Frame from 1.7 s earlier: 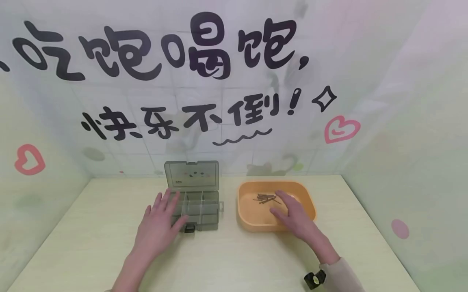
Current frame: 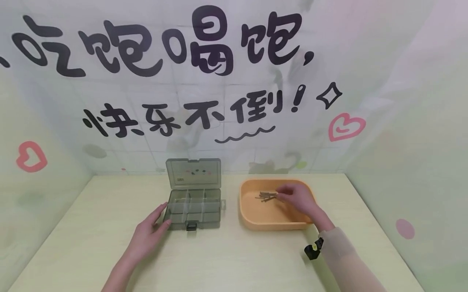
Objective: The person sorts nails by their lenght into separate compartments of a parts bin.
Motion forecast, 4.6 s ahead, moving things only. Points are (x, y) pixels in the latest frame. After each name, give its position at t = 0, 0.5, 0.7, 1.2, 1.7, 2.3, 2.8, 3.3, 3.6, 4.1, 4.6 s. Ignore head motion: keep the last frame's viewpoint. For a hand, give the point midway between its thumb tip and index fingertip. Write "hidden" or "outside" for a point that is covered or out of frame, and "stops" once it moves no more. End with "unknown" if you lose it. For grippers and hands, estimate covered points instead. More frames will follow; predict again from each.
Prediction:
right hand: (270, 193) (269, 194) (268, 195) (268, 195) (267, 198) (268, 200) (265, 200) (264, 201) (265, 202) (264, 202) (264, 198)

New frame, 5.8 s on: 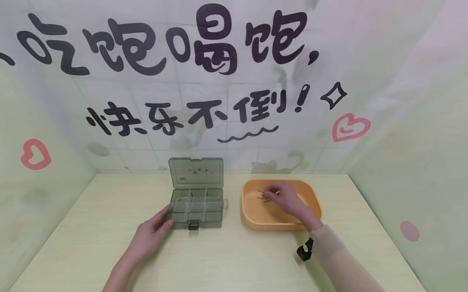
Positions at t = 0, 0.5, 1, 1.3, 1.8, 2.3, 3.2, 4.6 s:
dark metal nail: (261, 191) (249, 190) (236, 194) (231, 194) (219, 200) (213, 203) (211, 204) (210, 217)
right hand: (257, 194) (244, 192) (232, 195) (226, 196) (213, 199) (208, 204) (205, 205) (249, 187)

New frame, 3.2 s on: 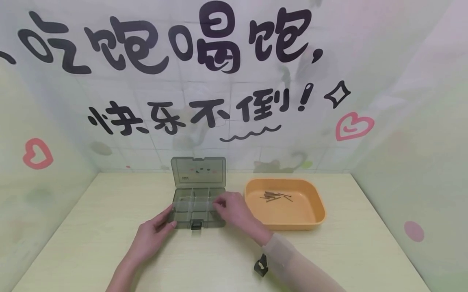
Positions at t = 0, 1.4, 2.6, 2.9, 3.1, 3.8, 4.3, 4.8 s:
dark metal nail: (213, 204) (212, 217) stops
right hand: (207, 205) (252, 187) (271, 195) (271, 197) (272, 198) (270, 199) stops

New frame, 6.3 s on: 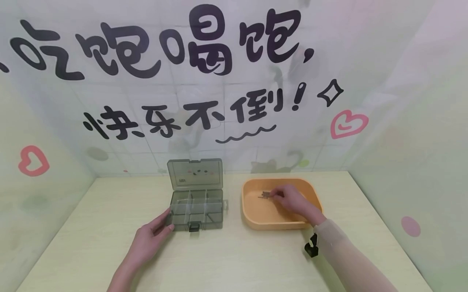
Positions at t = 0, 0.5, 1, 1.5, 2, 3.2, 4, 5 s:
dark metal nail: (268, 195) (263, 192) (253, 194) (245, 197) (234, 196) (213, 207) (213, 212) (212, 218)
right hand: (266, 198) (261, 195) (250, 197) (243, 200) (232, 199) (211, 209) (209, 209) (240, 194)

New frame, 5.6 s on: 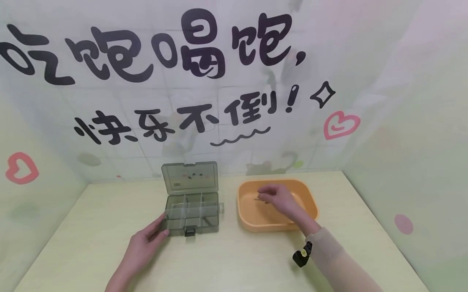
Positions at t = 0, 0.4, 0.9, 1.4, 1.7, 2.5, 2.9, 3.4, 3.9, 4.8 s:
right hand: (252, 194) (259, 191) (263, 192) (263, 194) (263, 195) (263, 197) stops

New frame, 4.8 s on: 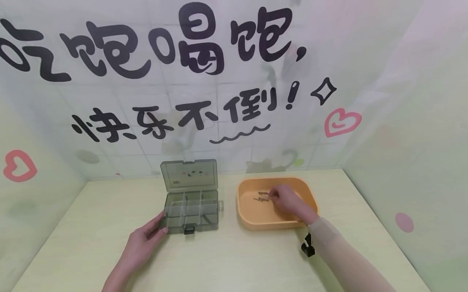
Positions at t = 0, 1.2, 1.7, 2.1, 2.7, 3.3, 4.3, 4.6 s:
dark metal nail: (266, 194) (254, 192) (245, 194) (240, 195) (225, 200) (211, 204) (208, 211) (208, 217)
right hand: (263, 198) (253, 196) (243, 197) (238, 197) (223, 202) (208, 204) (205, 210) (204, 207)

